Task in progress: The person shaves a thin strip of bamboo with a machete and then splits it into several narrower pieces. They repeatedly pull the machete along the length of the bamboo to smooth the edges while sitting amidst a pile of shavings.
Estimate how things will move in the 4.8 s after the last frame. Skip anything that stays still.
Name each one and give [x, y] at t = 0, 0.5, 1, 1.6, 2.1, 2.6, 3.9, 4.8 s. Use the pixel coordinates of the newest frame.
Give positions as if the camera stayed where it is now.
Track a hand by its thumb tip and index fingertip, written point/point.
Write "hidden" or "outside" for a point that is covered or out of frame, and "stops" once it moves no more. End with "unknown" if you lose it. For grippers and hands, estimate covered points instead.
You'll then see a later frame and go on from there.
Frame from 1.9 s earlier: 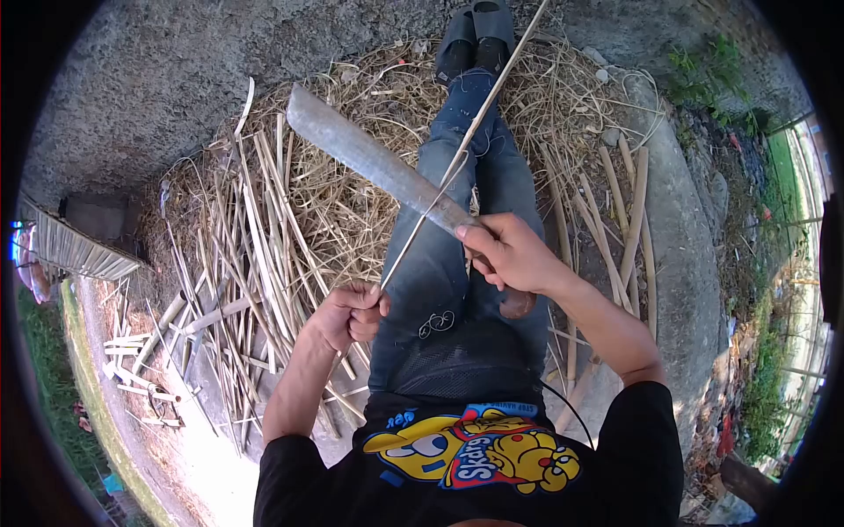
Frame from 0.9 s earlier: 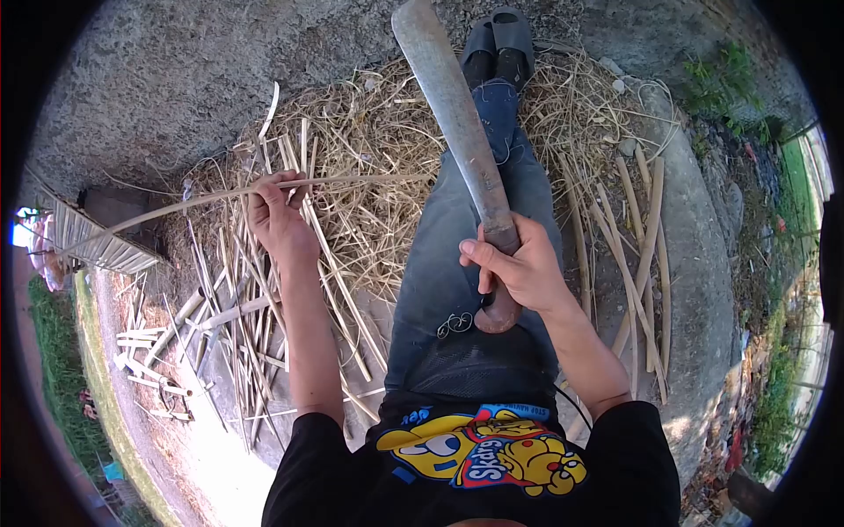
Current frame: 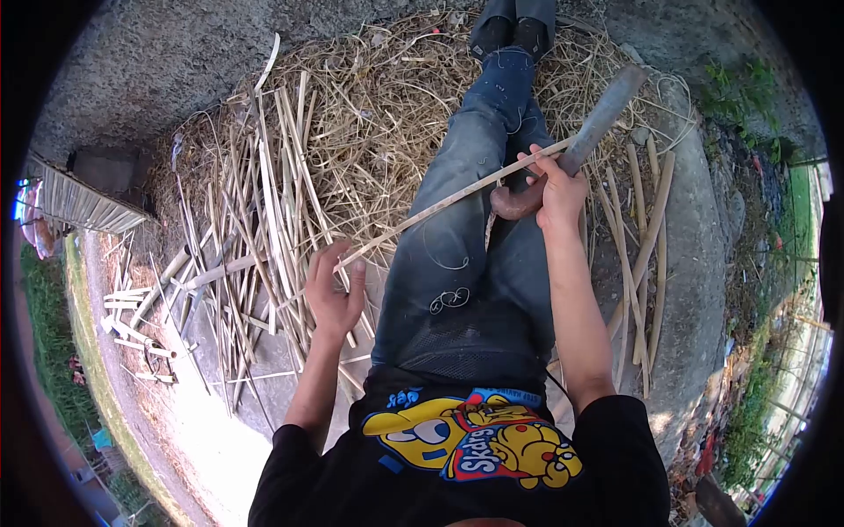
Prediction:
machete with wooden handle: [582, 145] [530, 133] [417, 238] [495, 122] [567, 95] [598, 111] [583, 103] [501, 118]
long thin bamboo strip: [455, 198] [465, 168] [461, 162] [445, 168] [447, 192] [450, 162] [450, 169] [457, 173]
left hand: [361, 258]/[351, 238] [376, 249]/[375, 263] [403, 244]/[409, 265] [383, 259]/[391, 281] [365, 295]/[366, 311] [372, 268]/[377, 291] [360, 263]/[352, 295] [374, 255]/[355, 281]
right hand: [537, 148]/[545, 145] [525, 183]/[521, 193] [453, 260]/[478, 241] [510, 156]/[541, 163] [577, 119]/[593, 141] [600, 134]/[593, 163] [585, 123]/[580, 154] [525, 141]/[552, 144]

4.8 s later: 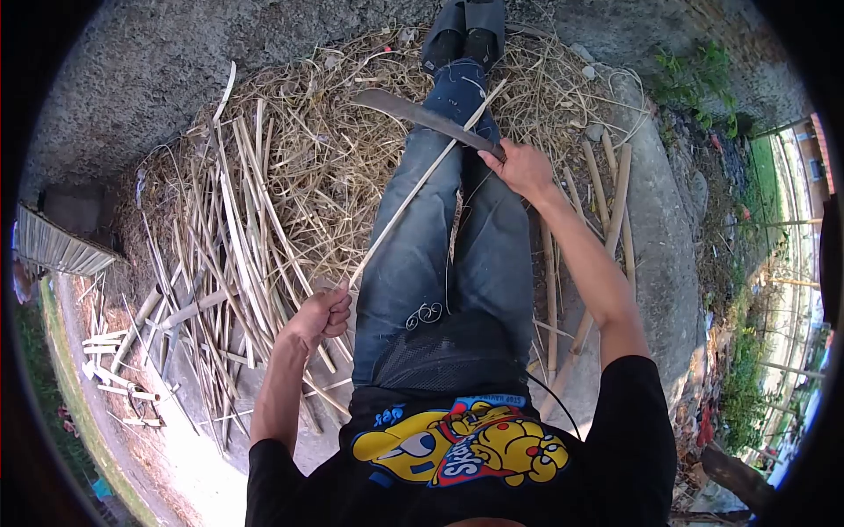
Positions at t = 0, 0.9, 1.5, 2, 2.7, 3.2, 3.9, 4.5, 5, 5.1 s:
machete with wooden handle: [455, 132] [481, 124] [568, 107] [504, 127] [473, 145] [473, 146] [476, 181] [428, 201] [424, 208] [475, 181]
long thin bamboo strip: [415, 191] [393, 204] [377, 223] [366, 224] [378, 215] [392, 211] [404, 217] [412, 212] [413, 205] [390, 202]
left hand: [342, 280]/[327, 307] [316, 303]/[313, 329] [298, 332]/[294, 346] [293, 299]/[289, 312] [322, 272]/[314, 285] [348, 251]/[337, 265] [387, 233]/[372, 249] [398, 222]/[382, 239] [390, 222]/[384, 244] [363, 224]/[367, 249]
right hand: [480, 152]/[507, 152] [500, 147]/[521, 161] [567, 131]/[566, 152] [517, 149]/[512, 161] [483, 167]/[478, 180] [487, 166]/[478, 177] [490, 209]/[482, 219] [447, 229]/[444, 243] [442, 236]/[436, 250] [486, 208]/[464, 213]

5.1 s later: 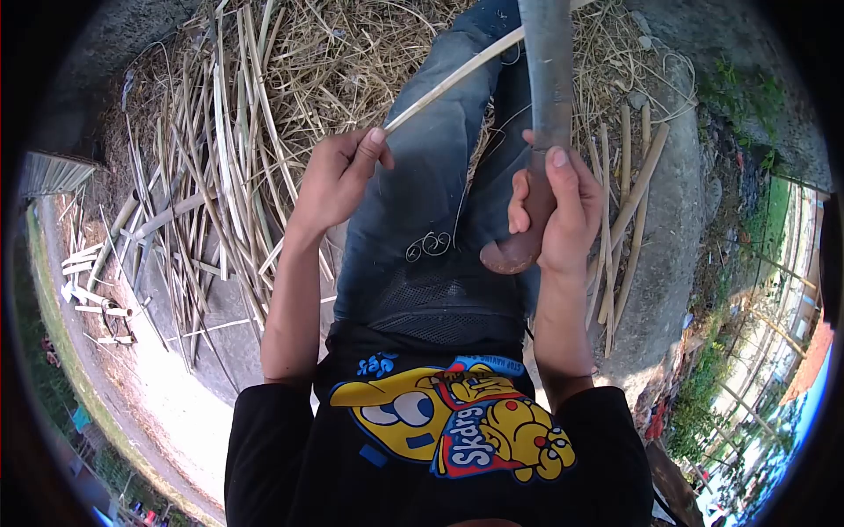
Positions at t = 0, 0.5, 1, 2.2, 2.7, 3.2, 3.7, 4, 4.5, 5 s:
machete with wooden handle: [551, 105] [573, 109] [591, 98] [561, 114] [559, 78] [518, 88] [445, 114] [410, 123] [414, 112] [435, 110]
long thin bamboo strip: [422, 104] [92, 123] [402, 128] [403, 198] [414, 185] [393, 140] [395, 135] [394, 155] [393, 150] [403, 142]
left hand: [382, 126]/[380, 158] [75, 120]/[105, 75] [381, 126]/[406, 101] [644, 384]/[668, 329] [365, 230]/[360, 222] [351, 191]/[345, 190] [379, 166]/[374, 159] [382, 181]/[380, 172] [350, 190]/[347, 174] [343, 193]/[342, 182]
right hand: [559, 142]/[524, 139] [558, 178]/[544, 152] [523, 128]/[544, 110] [508, 112]/[530, 103] [510, 94]/[530, 86] [504, 118]/[518, 116] [468, 166]/[489, 131] [464, 177]/[497, 161] [469, 158]/[509, 140] [493, 153]/[522, 142]

